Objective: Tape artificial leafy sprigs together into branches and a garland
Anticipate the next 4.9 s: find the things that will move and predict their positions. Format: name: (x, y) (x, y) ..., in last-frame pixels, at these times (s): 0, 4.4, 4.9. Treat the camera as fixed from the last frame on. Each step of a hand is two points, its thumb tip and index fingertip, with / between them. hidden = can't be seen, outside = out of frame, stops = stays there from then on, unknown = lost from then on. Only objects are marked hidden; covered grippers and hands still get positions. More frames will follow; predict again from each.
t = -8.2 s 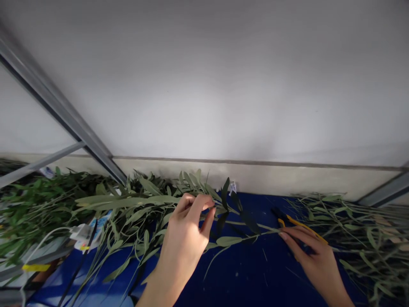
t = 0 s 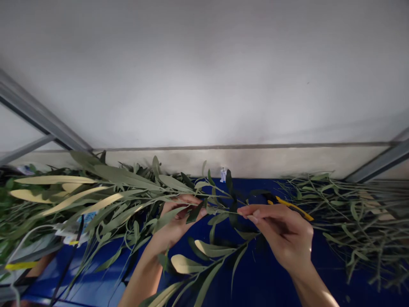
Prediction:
right hand: (253, 218)/(253, 219) (263, 218)/(261, 220) (269, 226)/(268, 226)

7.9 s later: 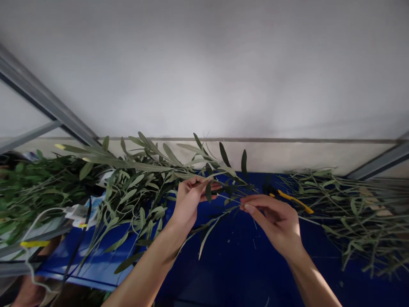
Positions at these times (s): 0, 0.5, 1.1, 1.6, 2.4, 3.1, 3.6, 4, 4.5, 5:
right hand: (247, 207)/(245, 207) (257, 201)/(257, 208) (236, 217)/(234, 217) (217, 198)/(219, 207) (221, 194)/(220, 199) (222, 193)/(222, 197) stops

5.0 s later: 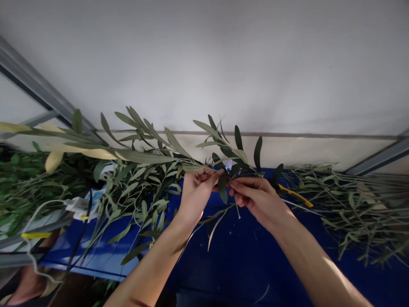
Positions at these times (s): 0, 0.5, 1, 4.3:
artificial olive branch with long green leaves: (192, 162) (191, 161) (192, 162) (182, 184)
left hand: (230, 170)/(221, 180) (229, 167)/(218, 179) (231, 168)/(221, 179) (217, 199)/(210, 199)
right hand: (229, 183)/(228, 190) (229, 184)/(229, 191) (229, 183)/(229, 189) (233, 198)/(227, 205)

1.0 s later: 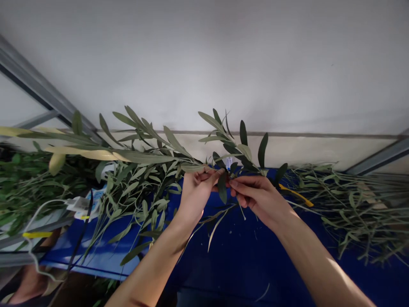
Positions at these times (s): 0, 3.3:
artificial olive branch with long green leaves: (192, 162) (182, 183)
left hand: (231, 168)/(221, 179) (217, 199)/(210, 198)
right hand: (229, 182)/(229, 188) (233, 198)/(227, 205)

